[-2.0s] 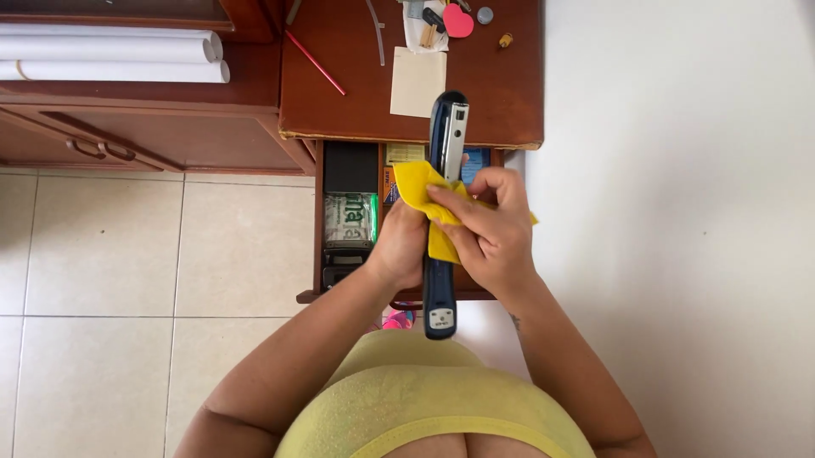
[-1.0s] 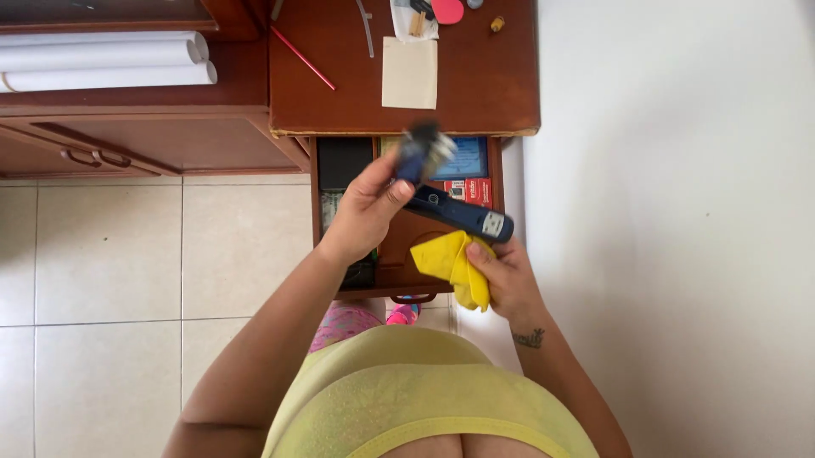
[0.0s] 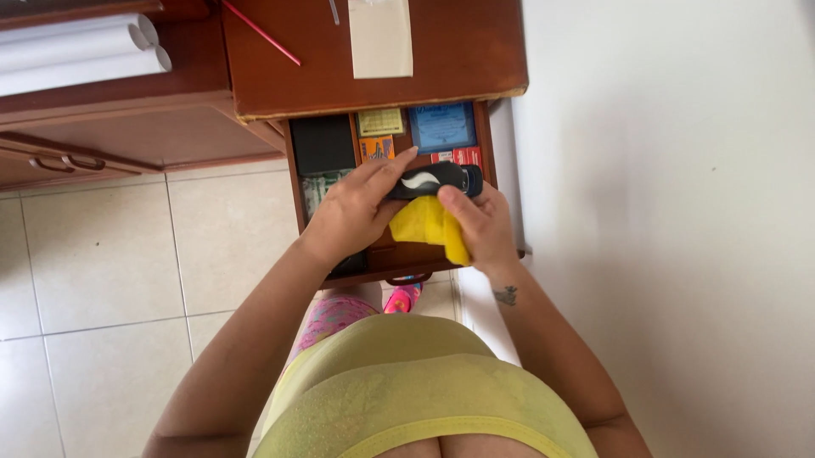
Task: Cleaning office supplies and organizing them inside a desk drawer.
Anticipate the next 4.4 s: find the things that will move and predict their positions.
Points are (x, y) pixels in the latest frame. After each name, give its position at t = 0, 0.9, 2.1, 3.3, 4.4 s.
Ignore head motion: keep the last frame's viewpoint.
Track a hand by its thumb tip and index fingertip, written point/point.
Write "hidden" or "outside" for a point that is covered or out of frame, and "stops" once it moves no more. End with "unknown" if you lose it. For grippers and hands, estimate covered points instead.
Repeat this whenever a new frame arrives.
dark blue stapler: (429, 181) (459, 251) (467, 247) stops
yellow cleaning cloth: (429, 226) (501, 305) (480, 310) (340, 144) (289, 161)
left hand: (400, 205)/(411, 150) (443, 266)/(447, 242) (429, 280)/(427, 262) (302, 128)/(310, 122) (268, 155)/(267, 143)
right hand: (448, 193)/(435, 192) (499, 274)/(504, 276) (470, 282)/(476, 291) (419, 4)/(426, 20) (438, 50)/(440, 17)

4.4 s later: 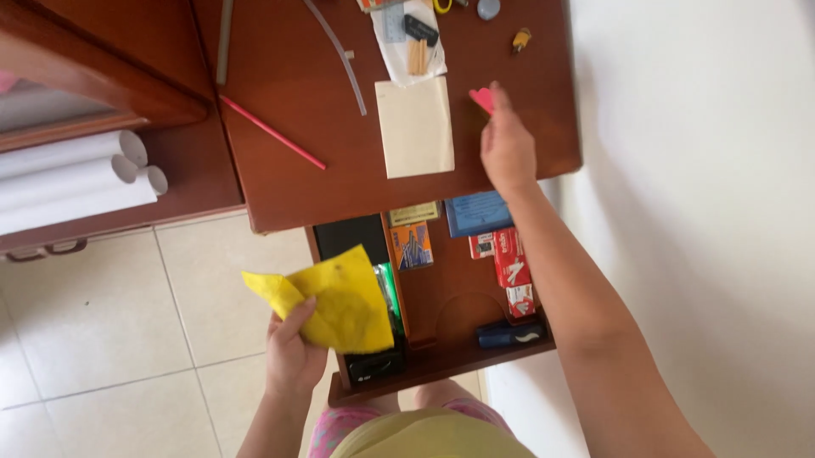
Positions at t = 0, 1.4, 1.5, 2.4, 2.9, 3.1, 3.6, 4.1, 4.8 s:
yellow cleaning cloth: (331, 303) (417, 394) (417, 395) (430, 392) (348, 383) (300, 387) (313, 379) (341, 392) (383, 352)
pink heart-shaped notepad: (484, 98) (396, 424) (390, 444) (437, 399) (442, 287) (427, 286) (429, 286) (428, 284) hidden
left hand: (308, 303)/(303, 279) (349, 415)/(397, 360) (342, 398)/(383, 351) (435, 394)/(434, 376) (345, 377)/(346, 364) (296, 384)/(298, 370) (294, 394)/(298, 363) (287, 423)/(326, 365) (370, 355)/(365, 331)
right hand: (490, 124)/(495, 85) (393, 456)/(395, 385) outside/(383, 409) (446, 378)/(448, 346) (454, 291)/(451, 290) (439, 284)/(441, 276) (437, 291)/(442, 276) (435, 288)/(447, 273) (430, 357)/(419, 348)

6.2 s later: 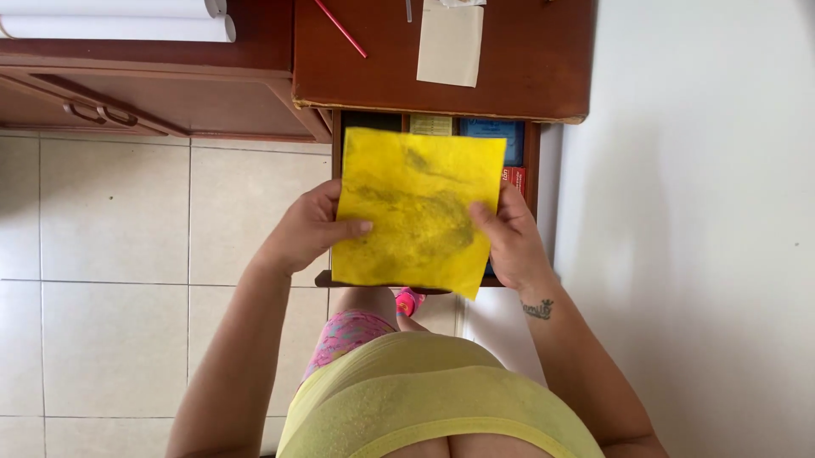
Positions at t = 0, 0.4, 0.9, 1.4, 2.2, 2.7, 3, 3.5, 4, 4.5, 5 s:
yellow cleaning cloth: (418, 211) (407, 244) (402, 198) (440, 95) (439, 91) (430, 88) stops
clear gray ruler: hidden hidden hidden outside outside outside (396, 108) (351, 239) (368, 220) (414, 238) (475, 248)
orange transparent set squares: hidden hidden hidden outside outside outside (367, 159) (232, 166) (367, 251) (406, 274) (441, 287)
left hand: (362, 220)/(372, 192) (349, 211)/(359, 208) (361, 182)/(359, 163) (409, 102)/(421, 77) (427, 119)/(429, 94) (430, 131)/(418, 86) (408, 193)/(413, 181) (257, 169)/(272, 162) (402, 265)/(404, 248) (424, 291)/(429, 286) (456, 317)/(457, 318)
right hand: (476, 205)/(471, 190) (474, 232)/(462, 221) (454, 202)/(450, 191) (475, 84)/(480, 76) outside (478, 61)/(481, 61) (407, 214)/(417, 195) (409, 301)/(408, 283) (424, 273)/(435, 261) (425, 259)/(425, 259) (470, 228)/(471, 231)

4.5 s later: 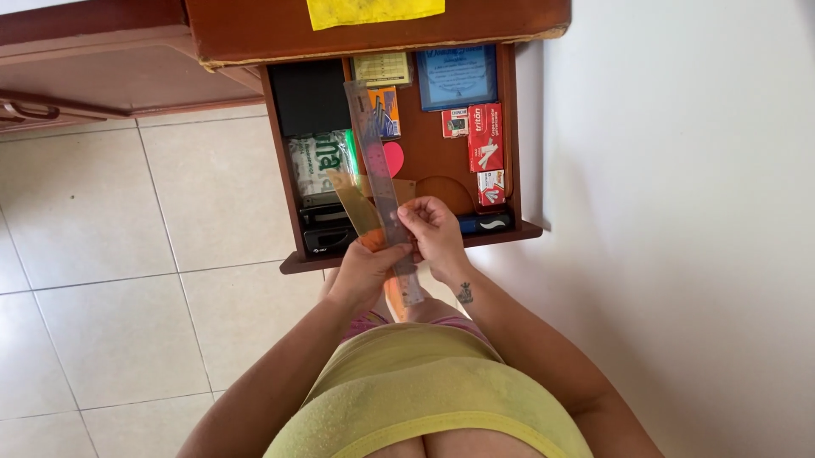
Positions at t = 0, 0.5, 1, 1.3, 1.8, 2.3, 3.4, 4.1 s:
clear gray ruler: (383, 191) (452, 191) (498, 147) (492, 138) (501, 137) (499, 141) (499, 139) (494, 131)
orange transparent set squares: (379, 232) (419, 241) (345, 202) (325, 213) (318, 207) (315, 207) (470, 235) (436, 102)
left hand: (405, 245)/(410, 239) (441, 268)/(445, 268) (363, 217)/(373, 222) (339, 220)/(350, 223) (334, 215)/(346, 219) (332, 217)/(344, 219) (453, 226)/(460, 226) (446, 130)/(444, 127)
right hand: (404, 210)/(406, 210) (450, 168)/(452, 170) (491, 142)/(503, 110) (491, 113)/(494, 84) (495, 136)/(504, 87) (501, 138)/(501, 91) (498, 142)/(503, 91) (503, 135)/(497, 106)

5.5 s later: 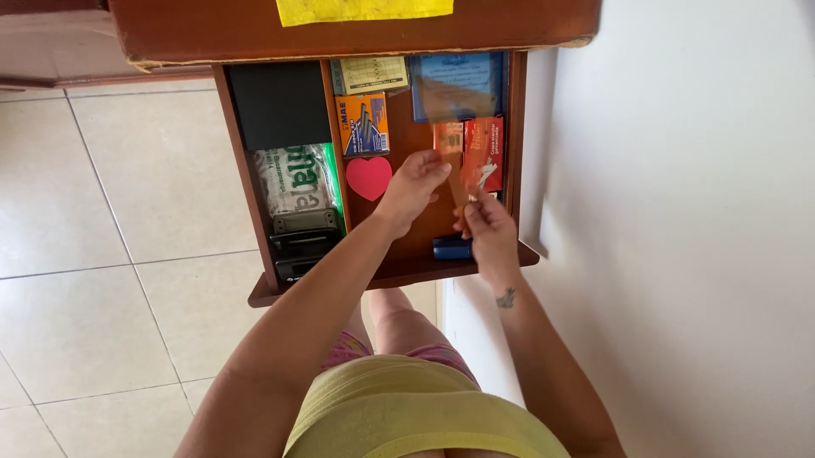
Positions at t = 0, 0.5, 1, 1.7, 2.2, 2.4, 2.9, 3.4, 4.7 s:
orange transparent set squares: (458, 134) (483, 104) (500, 88) (492, 91) (492, 88) (489, 79) (489, 79) (489, 79) (489, 57)
left hand: (446, 164)/(437, 154) (479, 136)/(462, 99) (485, 111)/(474, 79) (477, 91)/(464, 79) (477, 89)/(466, 82) (464, 96)/(457, 74) (392, 181)/(393, 170) (316, 288)/(307, 264) (420, 116)/(410, 62)
right hand: (469, 209)/(468, 188) (479, 161)/(495, 136) (459, 182)/(481, 159) (469, 182)/(483, 155) (465, 178)/(484, 158) (473, 178)/(483, 162) (486, 218)/(491, 209) (624, 342)/(623, 318) (486, 123)/(489, 93)

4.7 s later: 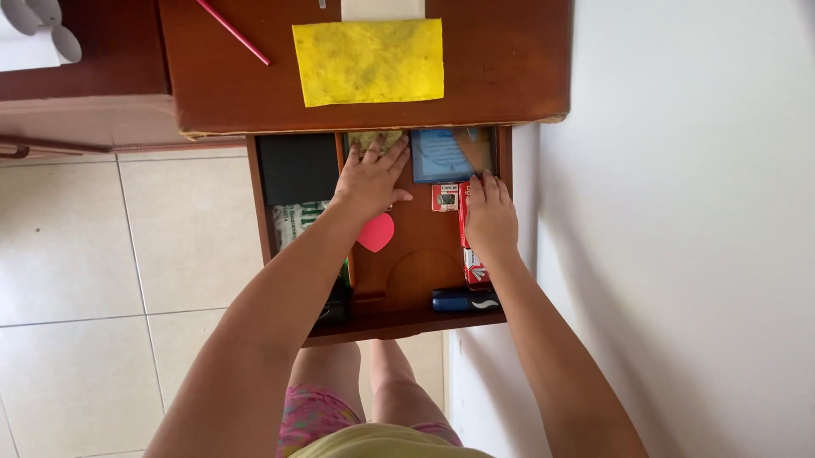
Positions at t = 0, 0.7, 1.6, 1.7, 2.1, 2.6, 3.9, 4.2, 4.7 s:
orange transparent set squares: (475, 150) (447, 169) (433, 157) (424, 153) (415, 154) (416, 153) (415, 165) (412, 174) (408, 166)
left hand: (413, 196)/(407, 150) (432, 192)/(440, 184) (395, 178)/(405, 147) (396, 187)/(389, 157) (400, 215)/(377, 172) (405, 215)/(381, 171) (336, 356)/(325, 312) (351, 283)/(339, 238) (383, 232)/(371, 200)
right hand: (473, 203)/(475, 178) (437, 222)/(438, 208) (406, 200)/(429, 163) (407, 195)/(429, 157) (420, 194)/(454, 159) (413, 193)/(453, 166) (449, 176)/(446, 155) (436, 184)/(427, 165) (428, 188)/(408, 164)

